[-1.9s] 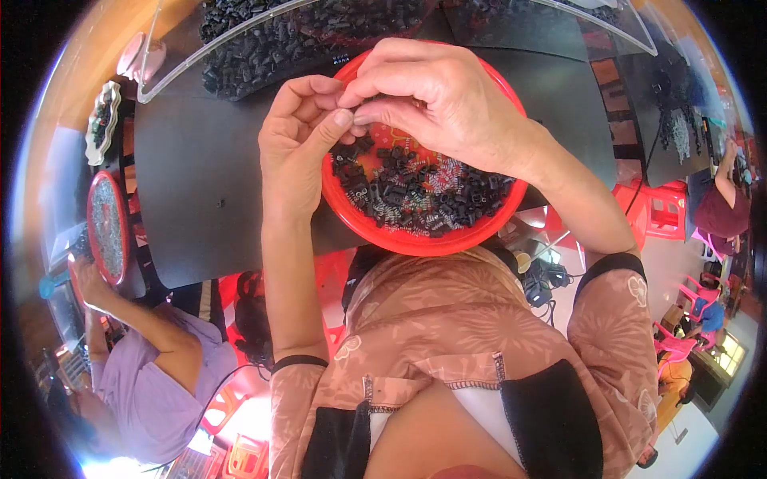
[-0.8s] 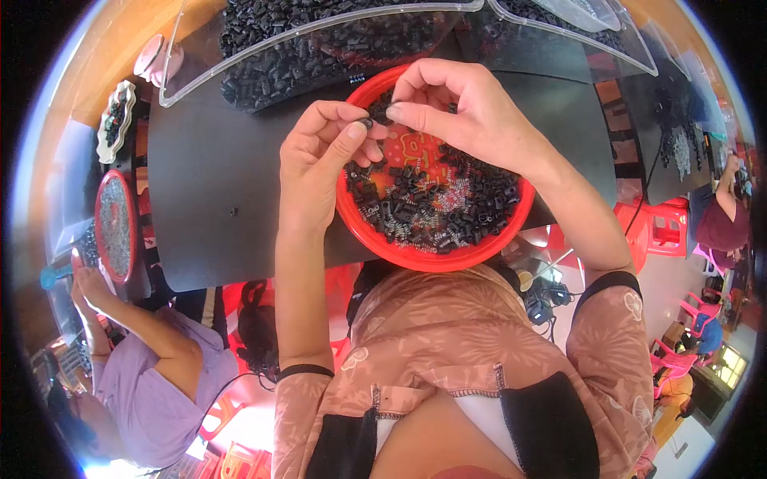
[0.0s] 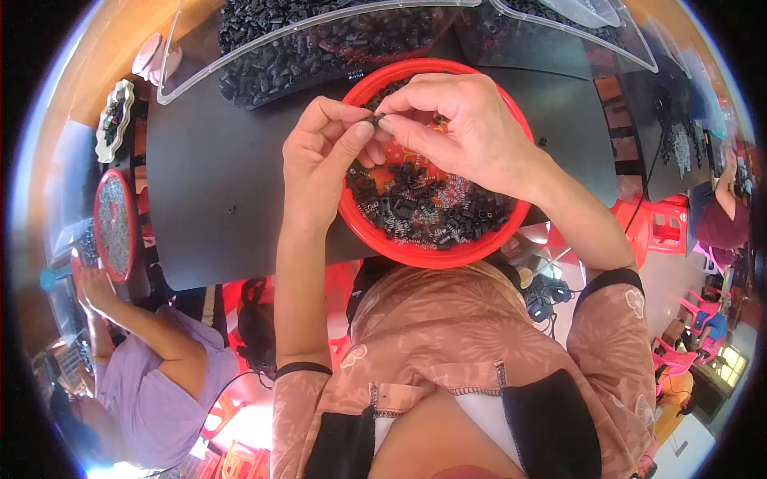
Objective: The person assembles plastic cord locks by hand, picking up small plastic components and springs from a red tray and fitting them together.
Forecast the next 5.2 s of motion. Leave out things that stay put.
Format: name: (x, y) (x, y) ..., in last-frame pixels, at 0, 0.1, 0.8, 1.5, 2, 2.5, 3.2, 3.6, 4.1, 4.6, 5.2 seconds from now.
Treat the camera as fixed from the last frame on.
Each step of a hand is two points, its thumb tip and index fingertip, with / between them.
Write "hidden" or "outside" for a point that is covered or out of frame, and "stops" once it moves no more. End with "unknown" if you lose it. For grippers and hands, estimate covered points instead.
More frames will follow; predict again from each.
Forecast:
black plastic cord lock body: hidden hidden hidden hidden hidden hidden (390, 107) (380, 106) (389, 114) (396, 122) (386, 121)
left hand: (367, 124)/(367, 118) (367, 125)/(366, 120) (366, 125)/(363, 122) (366, 122)/(364, 118) (369, 124)/(366, 118) (184, 27)/(171, 24) (382, 106)/(379, 92) (380, 114)/(383, 95) (384, 120)/(384, 103) (386, 127)/(391, 110) (377, 125)/(378, 100)
right hand: (393, 127)/(392, 118) (393, 125)/(390, 122) (384, 121)/(387, 114) (389, 120)/(389, 122) (384, 124)/(384, 125) (451, 118)/(448, 114) (408, 113)/(412, 106) (412, 131)/(407, 123) (453, 169)/(454, 164) (438, 132)/(436, 121) (419, 131)/(407, 118)

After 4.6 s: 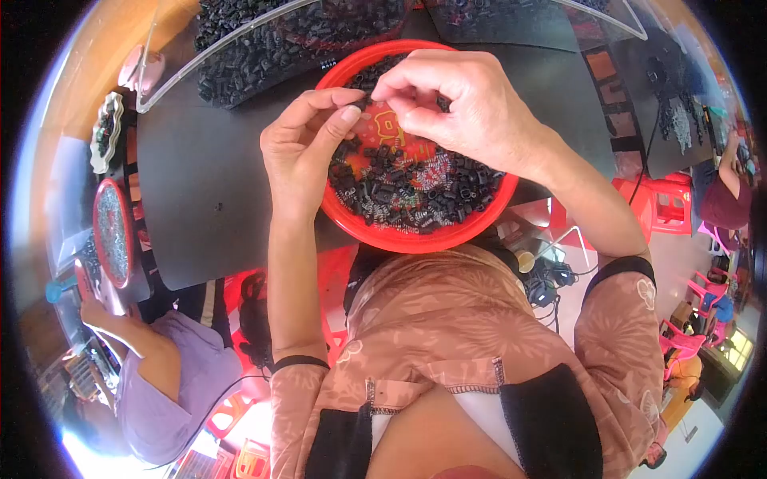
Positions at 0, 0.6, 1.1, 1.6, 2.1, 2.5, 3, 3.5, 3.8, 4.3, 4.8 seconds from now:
black plastic cord lock body: (361, 104) (348, 104) (352, 104) (354, 111) (321, 107) (315, 99) (317, 97) (312, 97) (313, 96) (313, 99) (323, 97)
left hand: (350, 110)/(355, 93) (342, 109)/(341, 85) (350, 113)/(346, 92) (352, 117)/(341, 92) (315, 109)/(322, 89) (297, 103)/(305, 84) (299, 99)/(312, 78) (298, 101)/(311, 84) (300, 98)/(311, 81) (301, 99)/(313, 83) (313, 102)/(328, 91)
right hand: (401, 109)/(397, 98) (382, 110)/(367, 98) (375, 104)/(348, 72) (360, 123)/(351, 92) (332, 113)/(335, 99) (324, 90)/(324, 84) (360, 116)/(350, 105) (357, 123)/(354, 115) (353, 127)/(354, 119) (359, 114)/(361, 106) (334, 108)/(334, 93)

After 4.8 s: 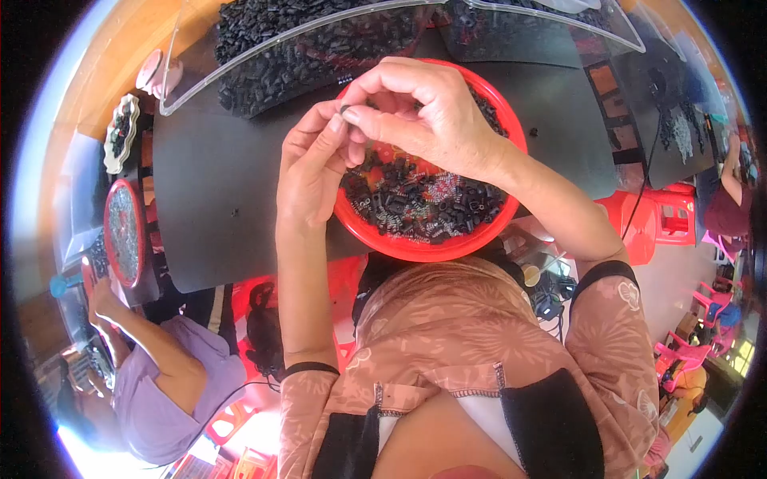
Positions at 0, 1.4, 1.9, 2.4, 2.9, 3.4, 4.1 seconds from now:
black plastic cord lock body: (345, 111) (359, 114) (363, 109) (362, 111) (368, 114) (373, 118) (380, 126)
left hand: (335, 115)/(349, 105) (354, 118)/(350, 106) (360, 118)/(359, 114) (354, 117)/(352, 113) (361, 119)/(357, 117) (369, 123)/(362, 122) (373, 129)/(369, 127)
right hand: (357, 122)/(356, 108) (371, 111)/(372, 113) (373, 104)/(366, 112) (376, 105)/(370, 117) (378, 111)/(372, 113) (385, 114)/(381, 122) (392, 120)/(392, 125)

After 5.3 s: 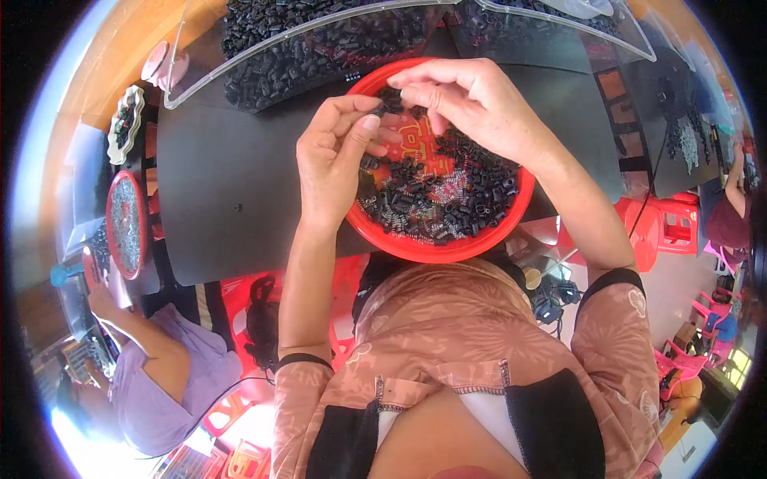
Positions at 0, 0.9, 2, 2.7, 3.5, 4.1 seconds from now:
black plastic cord lock body: (378, 113) (392, 56) hidden hidden hidden hidden
left hand: (373, 115)/(375, 101) (378, 51)/(398, 43) outside outside outside outside
right hand: (409, 95)/(404, 97) (441, 39)/(462, 94) outside (460, 88)/(458, 87) (445, 122)/(441, 113) (433, 120)/(439, 112)

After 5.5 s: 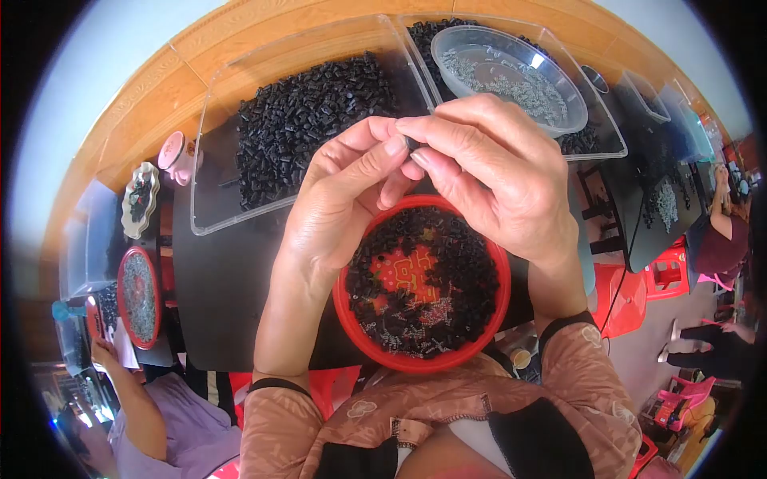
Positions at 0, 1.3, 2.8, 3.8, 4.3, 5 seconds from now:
black plastic cord lock body: (411, 144) (417, 137) (410, 137) (403, 129) (406, 137) (411, 151)
left hand: (393, 138)/(407, 139) (395, 139)/(392, 124) (390, 141)/(399, 135) (396, 138)/(410, 135) (381, 138)/(395, 128) (408, 162)/(409, 143)
right hand: (431, 153)/(415, 126) (461, 161)/(454, 149) (444, 148)/(442, 140) (405, 152)/(417, 101) (409, 149)/(412, 113) (432, 138)/(421, 215)

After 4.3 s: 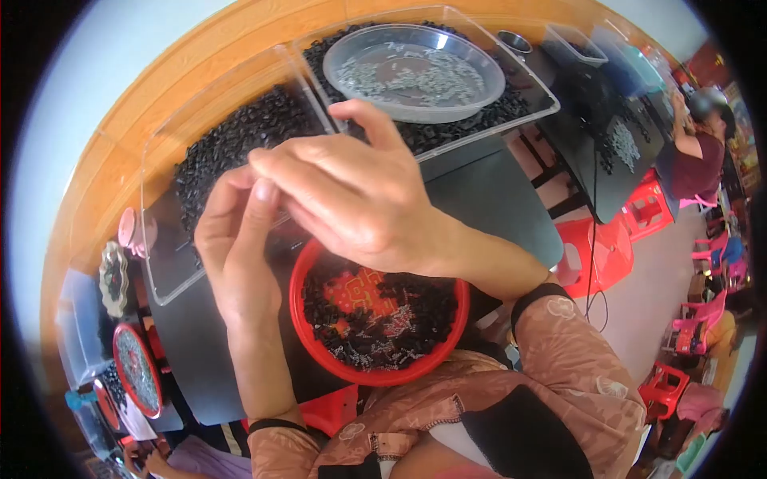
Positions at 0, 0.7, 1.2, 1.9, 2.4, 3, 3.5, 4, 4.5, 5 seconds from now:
black plastic cord lock body: (276, 180) (271, 197) (282, 197) (297, 195) (291, 190) (286, 178) (280, 175) (280, 180) (282, 172) (285, 179)
left hand: (259, 187)/(273, 170) (273, 208)/(270, 190) (294, 216)/(297, 198) (297, 206)/(307, 181) (284, 196)/(302, 178) (285, 187)/(296, 169) (273, 186)/(284, 166) (279, 187)/(295, 171) (282, 182)/(291, 164) (285, 186)/(293, 174)
right hand: (291, 186)/(269, 158) (270, 186)/(309, 250) (285, 186)/(319, 255) (293, 165)/(272, 211) (290, 163)/(333, 205) (285, 153)/(350, 192) (284, 153)/(328, 204) (281, 162)/(327, 202) (282, 144)/(336, 198) (282, 153)/(332, 203)

